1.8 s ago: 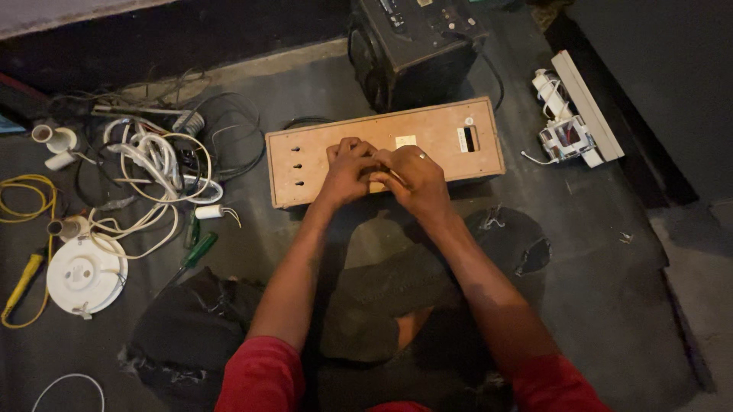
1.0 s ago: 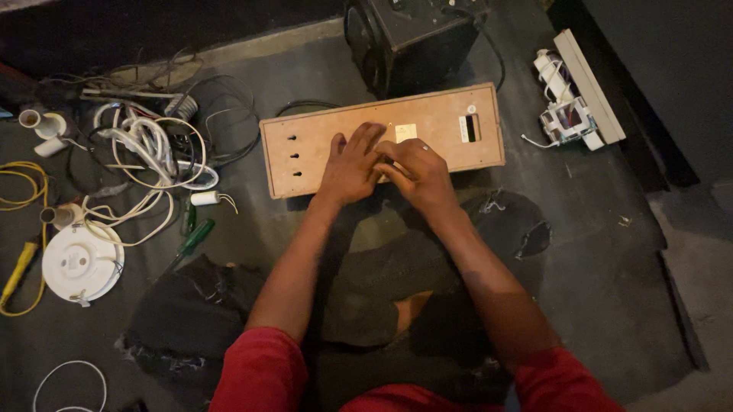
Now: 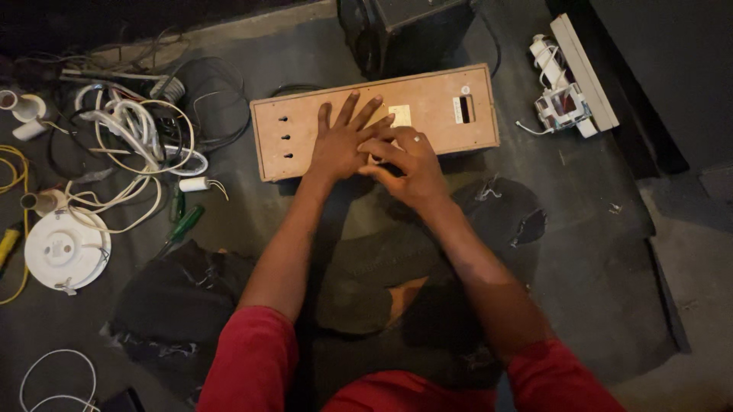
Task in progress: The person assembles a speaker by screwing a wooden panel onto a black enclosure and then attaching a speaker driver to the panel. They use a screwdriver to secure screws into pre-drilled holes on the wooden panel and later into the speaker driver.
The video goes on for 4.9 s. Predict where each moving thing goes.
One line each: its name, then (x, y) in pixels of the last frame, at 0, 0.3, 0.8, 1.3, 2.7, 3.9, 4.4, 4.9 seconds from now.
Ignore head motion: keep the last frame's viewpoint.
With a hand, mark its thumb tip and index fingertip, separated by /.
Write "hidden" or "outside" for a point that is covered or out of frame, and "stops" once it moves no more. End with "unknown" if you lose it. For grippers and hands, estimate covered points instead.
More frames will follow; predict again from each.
green-handled screwdriver: hidden hidden hidden hidden hidden (379, 154) (393, 145) hidden
left hand: (381, 152)/(392, 115) (374, 146)/(394, 115) (374, 143)/(389, 113) (382, 147)/(387, 112) (382, 145)/(388, 115) (369, 138)/(380, 124) (361, 147)/(385, 130) (362, 149)/(384, 131)
right hand: (369, 168)/(364, 148) (381, 162)/(374, 143) (377, 165)/(363, 145) (371, 167)/(343, 148) (364, 160)/(352, 136) (366, 156)/(369, 133) (378, 146)/(392, 141) (374, 154)/(382, 146)

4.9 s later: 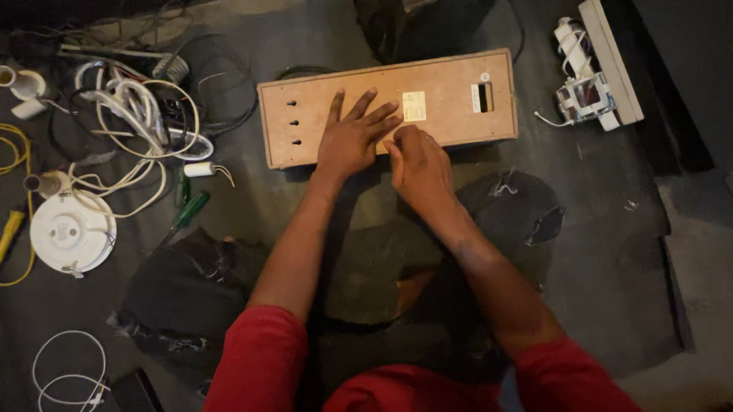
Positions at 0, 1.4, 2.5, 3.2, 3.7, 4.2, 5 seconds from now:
right hand: (391, 141)/(400, 134) (367, 122)/(371, 138) (398, 139)/(394, 135) (376, 141)/(381, 114) (380, 142)/(369, 118) (381, 136)/(381, 137) (397, 113)/(409, 142)

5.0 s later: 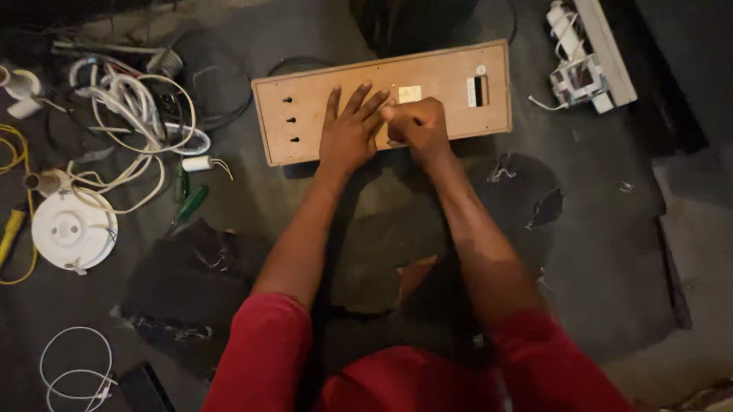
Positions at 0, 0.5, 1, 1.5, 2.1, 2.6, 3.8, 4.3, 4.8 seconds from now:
right hand: (393, 107)/(406, 135) (393, 111)/(394, 116) (378, 124)/(377, 129) (387, 123)/(386, 134) (391, 122)/(387, 133) (384, 119)/(380, 131) (390, 108)/(377, 124) (378, 114)/(370, 141) (376, 121)/(373, 147)

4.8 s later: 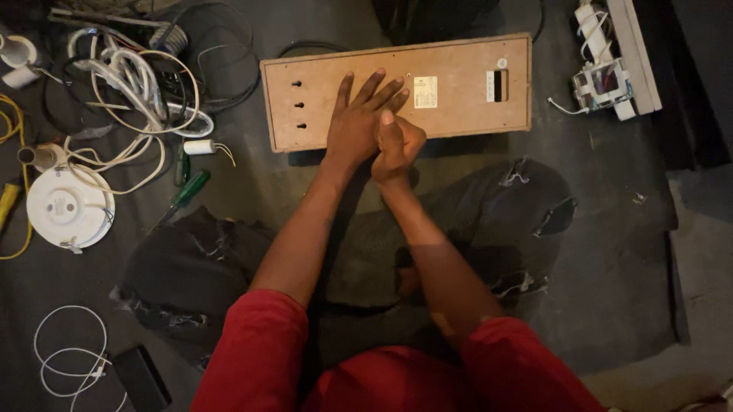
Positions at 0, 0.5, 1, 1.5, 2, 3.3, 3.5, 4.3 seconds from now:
long black speaker enclosure with wooden back panel: (397, 95) (397, 95) (397, 95) (397, 95) (397, 95) (401, 81) (406, 80) (396, 75)
green-handled screwdriver: hidden hidden hidden (388, 104) (405, 110) (402, 113) (408, 99) (408, 93)
left hand: (395, 121)/(404, 93) (392, 119)/(403, 93) (388, 115)/(400, 90) (382, 101)/(385, 75) (376, 100)/(371, 92) (354, 135)/(363, 113) (359, 131)/(365, 105) (375, 139)/(361, 68)
right hand: (390, 117)/(384, 144) (402, 119)/(400, 145) (383, 103)/(387, 126) (368, 103)/(383, 89) (381, 124)/(380, 100) (381, 126)/(379, 114) (391, 111)/(385, 97) (369, 117)/(371, 70)

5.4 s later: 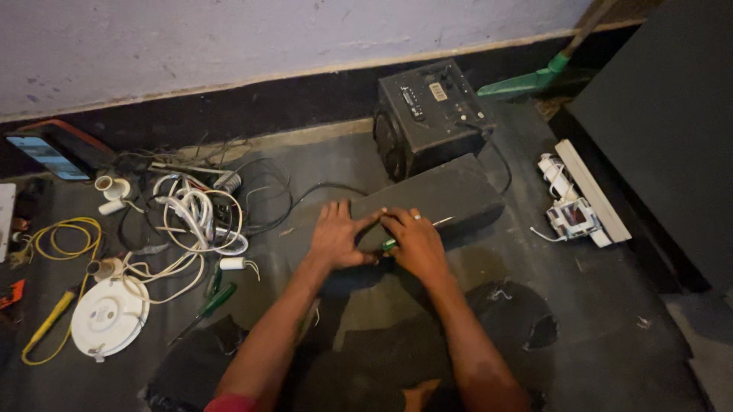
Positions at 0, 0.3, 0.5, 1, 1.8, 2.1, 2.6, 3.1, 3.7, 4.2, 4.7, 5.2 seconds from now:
long black speaker enclosure with wooden back panel: (393, 217) (405, 242) (404, 239) (395, 230) (394, 227) (392, 227) (400, 240) (398, 247) (396, 248) (394, 244) (400, 242) (403, 240)
green-handled screwdriver: (412, 233) (423, 225) (405, 229) (428, 214) (411, 215) (410, 198) (412, 210) (417, 211) (419, 212) (419, 208) (418, 203) (398, 213)
left hand: (377, 264)/(382, 212) (380, 262)/(375, 217) (372, 253)/(373, 214) (336, 234)/(354, 210) (370, 202)/(365, 196) (370, 204)/(365, 197) (378, 219)/(376, 209) (388, 215)/(380, 210) (390, 209)/(382, 210) (387, 216)/(384, 207) (383, 211)/(385, 206) (384, 207)/(379, 207)
right hand: (391, 251)/(383, 219) (402, 238)/(388, 215) (382, 238)/(375, 221) (422, 213)/(417, 197) (400, 211)/(404, 202) (390, 202)/(390, 185) (384, 207)/(395, 206) (391, 214)/(397, 206) (395, 208)/(400, 199) (396, 204)/(399, 191) (416, 186)/(420, 207) (383, 205)/(388, 220)

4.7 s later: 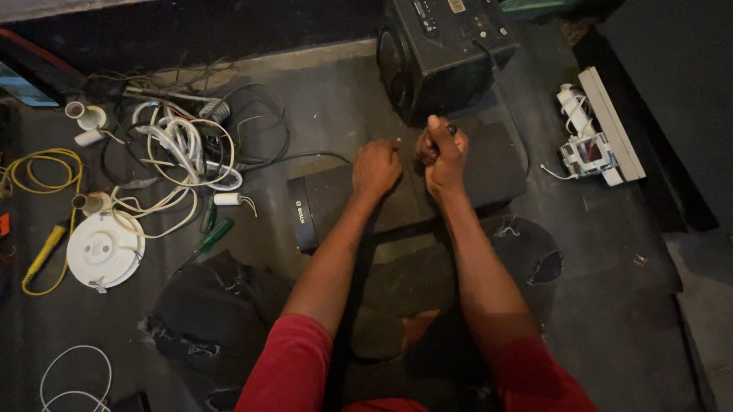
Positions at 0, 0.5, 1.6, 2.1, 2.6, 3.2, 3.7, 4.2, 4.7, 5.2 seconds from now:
green-handled screwdriver: (436, 140) (412, 152) (422, 158) (385, 167) (354, 164) (284, 165) (263, 176) (228, 175) (257, 176) (273, 176)
left hand: (393, 152)/(393, 147) (393, 148)/(387, 148) (338, 167)/(327, 161) (323, 166)/(317, 165) (334, 176)/(328, 173) (288, 184)/(283, 160) (276, 180)/(266, 162) (250, 178)/(228, 163) (269, 180)/(253, 166) (283, 178)/(270, 170)
right hand: (436, 120)/(438, 144) (397, 143)/(400, 160) (442, 126)/(431, 144) (400, 138)/(382, 149) (342, 165)/(345, 154) (298, 175)/(283, 160) (284, 172)/(260, 165) (260, 174)/(238, 162) (279, 176)/(262, 166) (288, 178)/(272, 169)

